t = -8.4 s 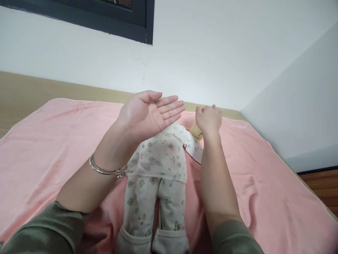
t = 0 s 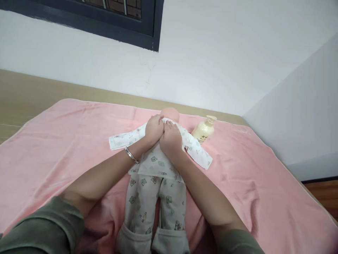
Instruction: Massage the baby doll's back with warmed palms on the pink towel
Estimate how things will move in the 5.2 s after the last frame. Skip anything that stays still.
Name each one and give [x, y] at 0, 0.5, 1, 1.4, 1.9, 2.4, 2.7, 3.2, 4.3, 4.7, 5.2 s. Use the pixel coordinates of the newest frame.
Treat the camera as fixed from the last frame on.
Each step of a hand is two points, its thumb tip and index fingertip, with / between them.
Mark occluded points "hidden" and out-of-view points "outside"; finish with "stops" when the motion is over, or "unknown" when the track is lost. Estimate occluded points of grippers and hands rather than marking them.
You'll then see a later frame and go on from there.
baby doll in white patterned pajamas: [160, 162] [158, 166] [160, 169] [161, 167] [159, 167] stops
left hand: [160, 119]/[165, 117] [159, 127]/[164, 123] [157, 130]/[161, 123] [156, 129]/[161, 124] [156, 129]/[161, 124] [155, 130]/[161, 124] [155, 130]/[161, 124] [163, 135]/[164, 124] [165, 138]/[168, 132] [163, 131]/[164, 134] [160, 128]/[161, 133]
right hand: [164, 131]/[162, 123] [163, 133]/[159, 124] [165, 137]/[170, 127] [167, 131]/[167, 121] [164, 134]/[163, 123] [167, 131]/[165, 121] [159, 141]/[161, 128] [170, 129]/[171, 125] [172, 129]/[173, 127] [169, 133]/[169, 133] [166, 137]/[165, 132]

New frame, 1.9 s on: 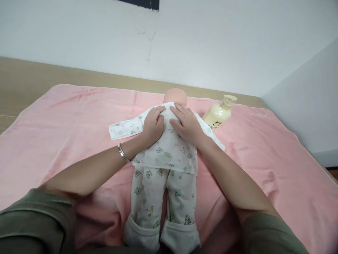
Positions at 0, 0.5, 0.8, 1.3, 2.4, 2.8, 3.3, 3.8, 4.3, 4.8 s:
left hand: [160, 115]/[166, 108] [159, 115]/[166, 108] [159, 115]/[166, 109] [168, 121]/[169, 109] [171, 124]/[174, 118] [168, 116]/[169, 119] [165, 113]/[167, 119] [169, 117]/[171, 123] [167, 113]/[169, 113] [169, 119]/[173, 113]
right hand: [170, 120]/[168, 107] [173, 117]/[171, 105] [165, 129]/[166, 113] [177, 114]/[178, 110] [179, 114]/[180, 111] [176, 119]/[175, 119] [173, 124]/[171, 117] [176, 116]/[179, 113] [171, 124]/[175, 111] [176, 120]/[179, 111]

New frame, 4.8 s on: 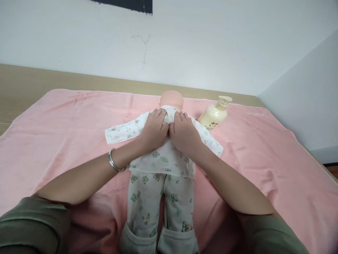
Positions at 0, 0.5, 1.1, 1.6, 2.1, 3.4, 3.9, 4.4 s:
left hand: [166, 122]/[169, 115] [166, 123]/[169, 122] [167, 121]/[168, 124] [166, 120]/[167, 119] [163, 116]/[166, 118] [162, 119]/[166, 112] [164, 118]/[169, 114] [176, 121]/[176, 108]
right hand: [172, 123]/[175, 113] [172, 118]/[177, 110] [171, 117]/[177, 112] [173, 119]/[170, 118] [168, 123]/[169, 111] [171, 121]/[165, 112] [168, 123]/[166, 111] [218, 99]/[215, 58]

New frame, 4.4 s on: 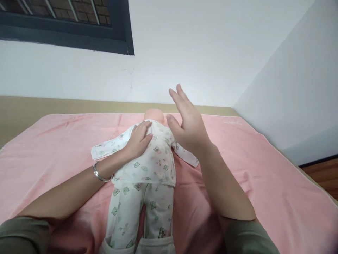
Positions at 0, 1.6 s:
left hand: [153, 133]/[154, 122] [106, 91]/[127, 93]
right hand: [172, 114]/[165, 89] [186, 108]/[182, 116]

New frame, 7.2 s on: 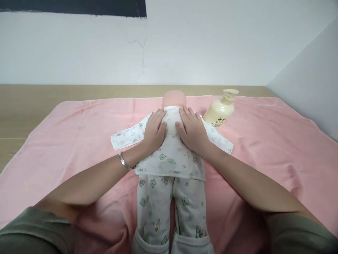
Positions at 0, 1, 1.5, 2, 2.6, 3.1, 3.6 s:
left hand: [164, 120]/[167, 111] [158, 123]/[161, 110] [159, 123]/[162, 110] [159, 123]/[162, 109] [160, 123]/[162, 110] [169, 130]/[170, 117] [169, 121]/[164, 112]
right hand: [177, 122]/[180, 109] [170, 135]/[159, 127] [167, 141]/[157, 131] [166, 139]/[162, 123] [165, 144]/[156, 132] [176, 118]/[178, 110] [175, 120]/[179, 113]

